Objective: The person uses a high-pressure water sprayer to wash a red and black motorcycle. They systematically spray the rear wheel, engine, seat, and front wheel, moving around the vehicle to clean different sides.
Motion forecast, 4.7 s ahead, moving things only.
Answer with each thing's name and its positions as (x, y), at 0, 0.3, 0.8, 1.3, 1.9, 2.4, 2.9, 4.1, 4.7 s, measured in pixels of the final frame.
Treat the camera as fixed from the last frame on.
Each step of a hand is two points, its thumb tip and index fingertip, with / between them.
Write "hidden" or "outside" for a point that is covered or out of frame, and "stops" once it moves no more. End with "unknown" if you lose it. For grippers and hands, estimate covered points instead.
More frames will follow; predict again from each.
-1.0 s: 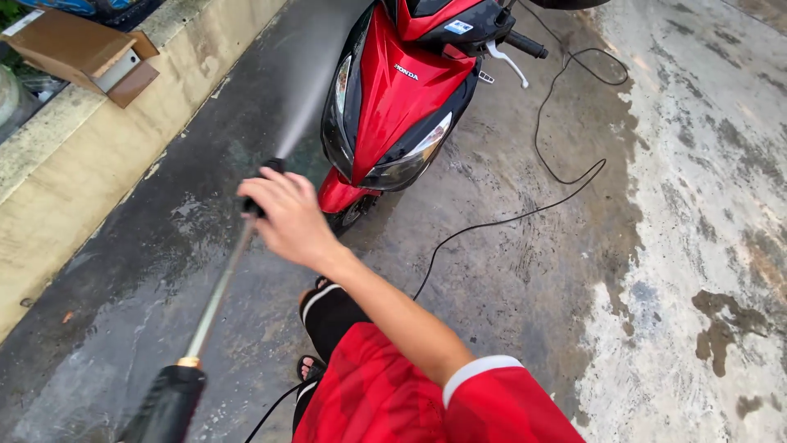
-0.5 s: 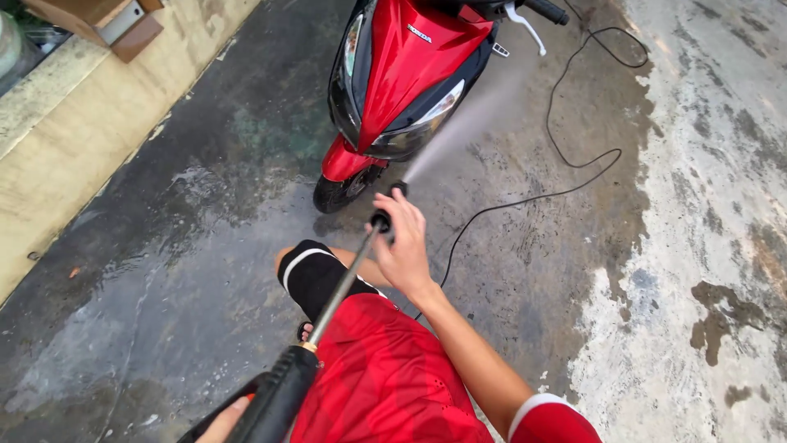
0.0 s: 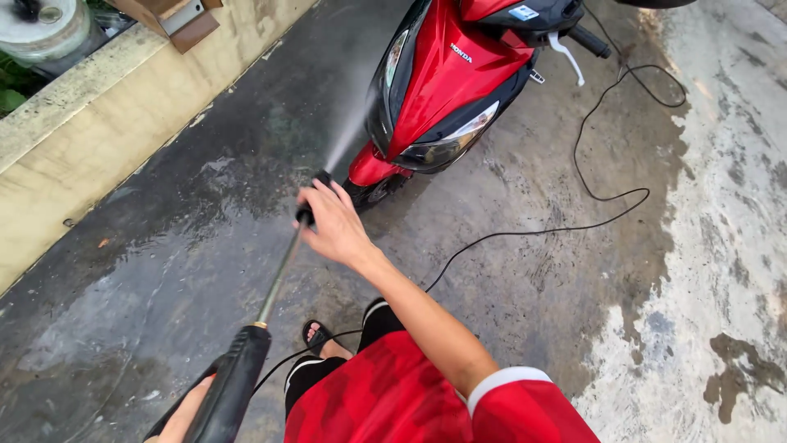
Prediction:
black pressure washer gun with metal lance: (259, 326) (364, 323) (350, 319) (397, 337) (389, 336) (426, 275) (444, 229) (421, 214) (422, 211)
left hand: (214, 414)/(223, 374) (289, 437)/(307, 354) (343, 432)/(330, 366) (395, 405)/(379, 373) (406, 386)/(396, 370) (425, 327)/(413, 294) (436, 270)/(432, 240) (430, 254)/(414, 232) (428, 249)/(414, 227)
right hand: (300, 223)/(304, 200) (395, 253)/(404, 233) (412, 313)/(423, 271) outside outside outside (601, 407)/(595, 403) (565, 302)/(559, 303) (561, 279)/(556, 280)

